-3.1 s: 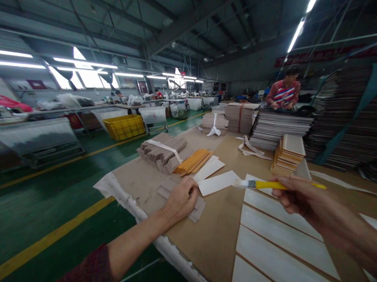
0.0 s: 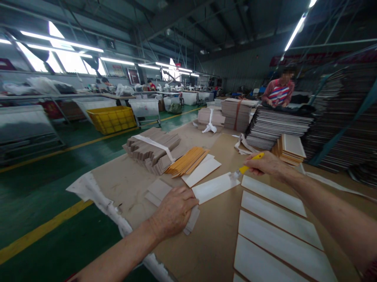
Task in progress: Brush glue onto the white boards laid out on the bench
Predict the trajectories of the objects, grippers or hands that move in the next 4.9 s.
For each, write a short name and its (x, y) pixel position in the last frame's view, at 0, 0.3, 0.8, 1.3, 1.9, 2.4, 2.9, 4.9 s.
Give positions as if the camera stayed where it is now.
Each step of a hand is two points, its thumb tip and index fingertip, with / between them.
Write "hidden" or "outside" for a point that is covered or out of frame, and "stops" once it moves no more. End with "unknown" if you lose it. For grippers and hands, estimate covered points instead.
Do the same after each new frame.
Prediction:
yellow-handled glue brush: (246, 168) (246, 166) (227, 196) (251, 181) (229, 194) (237, 183) (226, 194) hidden
left hand: (191, 205)/(199, 207) (192, 206)/(199, 207) (194, 206)/(199, 207) (193, 207)/(198, 209) (194, 207)/(198, 208) (194, 207)/(198, 208) (194, 206)/(199, 207) (195, 173)/(195, 174)
right hand: (243, 162)/(246, 165) (244, 165)/(243, 167) (226, 199)/(224, 202) (248, 182)/(243, 183) (228, 199)/(221, 198) (234, 181)/(232, 182) (225, 195)/(222, 196) unknown

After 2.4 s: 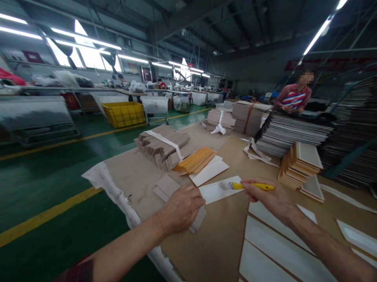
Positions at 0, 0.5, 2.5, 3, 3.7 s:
yellow-handled glue brush: (246, 186) (235, 197) hidden (291, 203) (234, 239)
white rectangular board: (211, 172) (211, 172) (213, 168) (177, 230) (169, 251)
left hand: (200, 205)/(204, 208) (200, 205)/(205, 207) (203, 173)/(202, 173) (152, 225)/(160, 216) (146, 227)/(133, 217)
right hand: (243, 184)/(240, 186) (235, 197)/(230, 198) unknown

